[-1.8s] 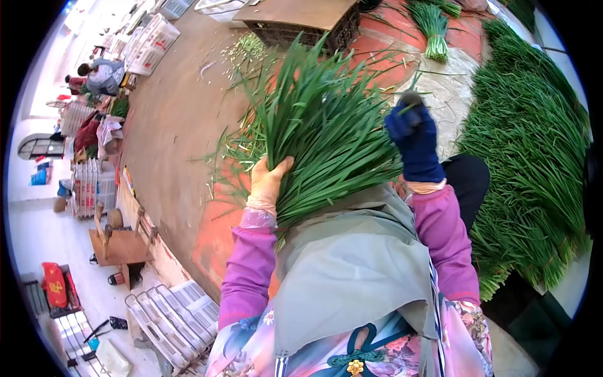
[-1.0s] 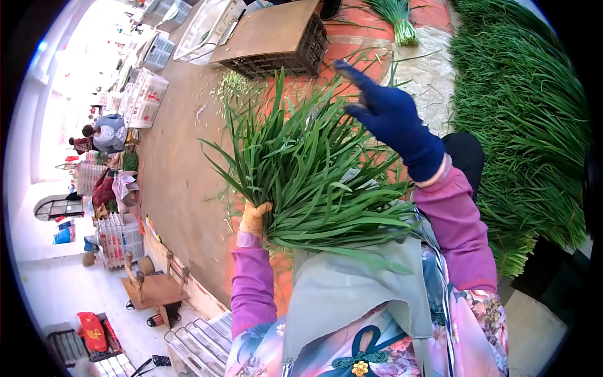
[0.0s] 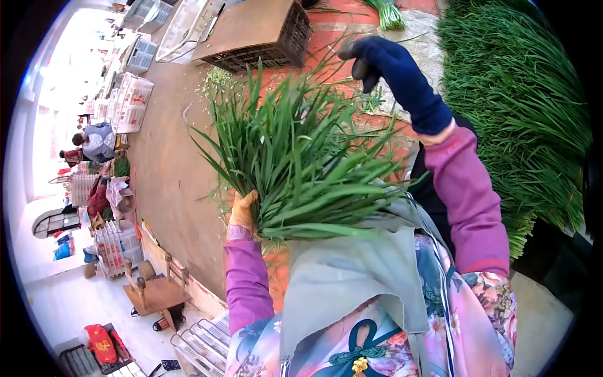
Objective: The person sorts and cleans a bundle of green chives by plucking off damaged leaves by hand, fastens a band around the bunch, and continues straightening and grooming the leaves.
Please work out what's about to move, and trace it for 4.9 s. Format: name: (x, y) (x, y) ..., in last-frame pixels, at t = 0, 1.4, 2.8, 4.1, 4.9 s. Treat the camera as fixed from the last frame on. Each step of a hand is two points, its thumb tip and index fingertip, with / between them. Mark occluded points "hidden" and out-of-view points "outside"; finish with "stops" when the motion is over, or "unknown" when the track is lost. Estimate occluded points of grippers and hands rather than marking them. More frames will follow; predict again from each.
banded bundle of green chives: (297, 170) (297, 167) (368, 92) (368, 91) (362, 85)
left hand: (253, 191)/(253, 179) (260, 187)/(260, 177) (345, 83)/(356, 84) (348, 88)/(359, 83) (343, 86)/(359, 81)
right hand: (365, 45)/(346, 54) (357, 86)/(342, 89) (371, 136)/(379, 109) (400, 28)/(410, 17) (340, 20)/(338, 8)

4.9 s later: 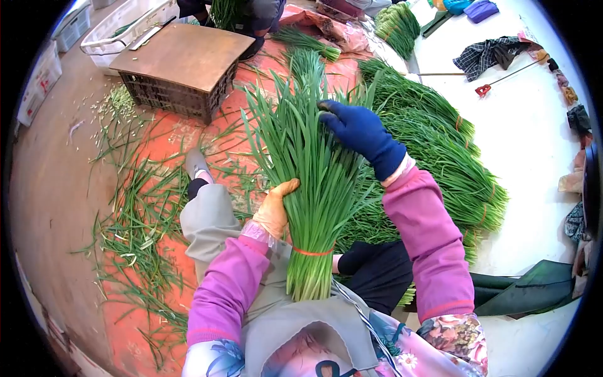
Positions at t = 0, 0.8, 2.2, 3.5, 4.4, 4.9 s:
banded bundle of green chives: (311, 184) (312, 183) (306, 190) (311, 182) (299, 181) (298, 180)
left hand: (292, 181)/(305, 178) (295, 181)/(306, 177) (290, 179)/(301, 178) (285, 180)/(290, 178) (273, 168)/(288, 166) (276, 172)/(282, 172)
right hand: (325, 116)/(324, 99) (328, 123)/(320, 119) (342, 208)/(341, 195) (342, 174)/(344, 166) (329, 198)/(337, 167) (329, 196)/(341, 175)

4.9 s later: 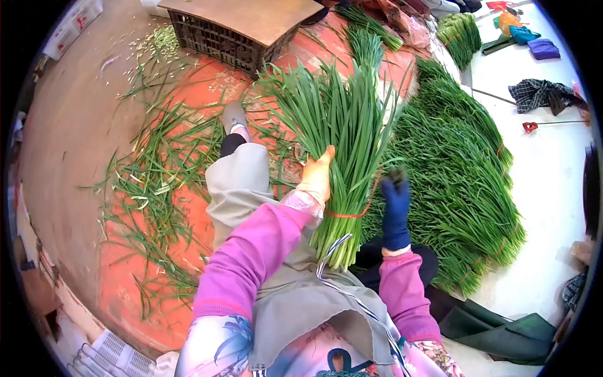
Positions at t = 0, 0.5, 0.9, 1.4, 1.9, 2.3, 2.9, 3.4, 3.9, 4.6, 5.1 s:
banded bundle of green chives: (347, 160) (357, 171) (358, 168) (355, 170) (361, 167) (353, 168) (323, 155) (375, 93) (328, 48) stops
left hand: (326, 146)/(329, 148) (348, 165)/(345, 160) (352, 169)/(347, 160) (353, 173)/(349, 163) (357, 174)/(352, 165) (349, 170)/(347, 164) (319, 145)/(322, 148) (311, 117)/(305, 111) (308, 117)/(318, 118) (321, 181)/(326, 170) (274, 250)/(275, 228)
right hand: (373, 185)/(389, 167) (324, 117)/(317, 88) (342, 103)/(337, 78) (330, 110)/(328, 89) (332, 112)/(335, 107) (330, 97)/(331, 93) (353, 214)/(353, 194) (393, 119)/(377, 109) (355, 134)/(357, 122) (378, 318)/(376, 319) (398, 291)/(394, 290)

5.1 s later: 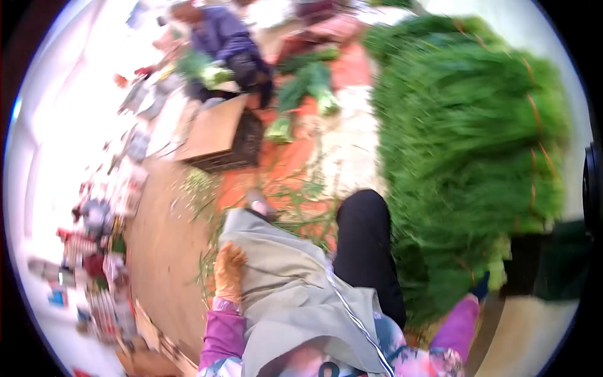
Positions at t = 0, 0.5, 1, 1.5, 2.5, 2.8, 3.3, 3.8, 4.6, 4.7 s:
banded bundle of green chives: (448, 287) (453, 281) (446, 280) (435, 276) (227, 250) (228, 252) (230, 264) (226, 267) (226, 261) (225, 260)
left hand: (222, 253)/(230, 244) (240, 244)/(246, 235) (232, 259)/(235, 250) (221, 237)/(227, 228) (225, 286)/(214, 261) (217, 265)/(215, 251) (208, 272)/(209, 267) (200, 274)/(208, 270) (206, 277)/(209, 273) (207, 278)/(208, 274)
right hand: (484, 267)/(483, 267) (493, 237)/(495, 238) (487, 230)/(496, 228) (474, 245)/(495, 224) (223, 337)/(221, 335) (233, 324)/(231, 322) (239, 279)/(234, 272) (247, 287)/(236, 279) (212, 251)/(224, 245) (216, 247)/(229, 243)

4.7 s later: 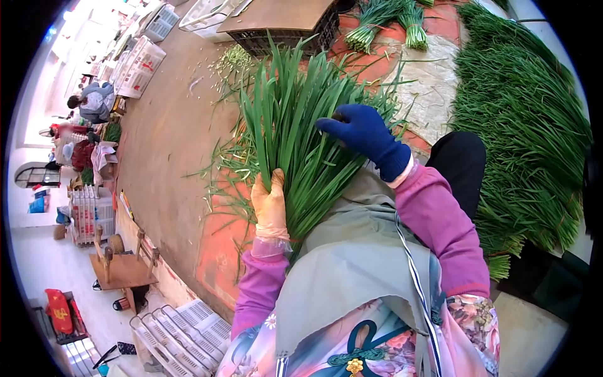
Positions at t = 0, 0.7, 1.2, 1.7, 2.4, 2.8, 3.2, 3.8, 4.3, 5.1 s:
banded bundle of green chives: (303, 151) (296, 151) (301, 145) (288, 147) (295, 146) (298, 145) (304, 148) (313, 153) (302, 145) (323, 151)
left hand: (277, 171)/(277, 164) (262, 142)/(268, 149) (290, 153)/(278, 142) (263, 161)/(265, 155) (280, 166)/(279, 155) (281, 165)/(280, 155) (281, 176)/(281, 163) (284, 184)/(284, 167) (277, 159)/(278, 152) (309, 190)/(267, 154)
right hand: (322, 127)/(336, 128) (415, 257)/(412, 250) (326, 176)/(305, 154) (331, 181)/(317, 166) (338, 77)/(333, 75) (396, 93)/(376, 103) (335, 124)/(335, 118) (348, 93)/(353, 84) (353, 140)/(348, 125) (410, 142)/(396, 145)

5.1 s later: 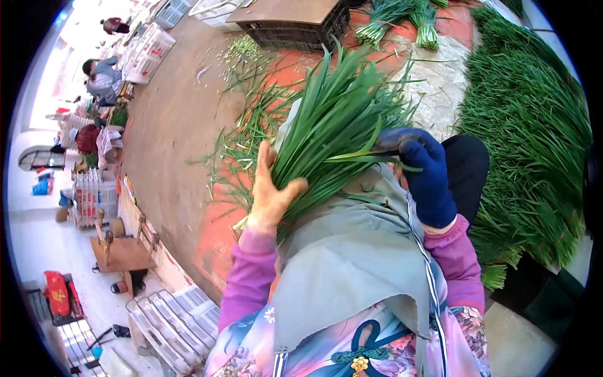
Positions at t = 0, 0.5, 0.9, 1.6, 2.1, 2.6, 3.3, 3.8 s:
banded bundle of green chives: (320, 146) (306, 128) (311, 135) (301, 144) (318, 141) (295, 147) stops
left hand: (304, 184)/(265, 146) (292, 193)/(260, 145) (290, 159)/(282, 143) (274, 154)/(271, 148) (300, 160)/(285, 136) (277, 161)/(274, 150) (277, 162)/(272, 150) (281, 160)/(276, 147)
right hand: (406, 143)/(391, 145) (431, 126)/(423, 115) (323, 216)/(318, 204) (307, 191)/(293, 172) (310, 187)/(300, 176) (309, 208)/(290, 177) (307, 181)/(305, 164) (313, 127)/(314, 111)

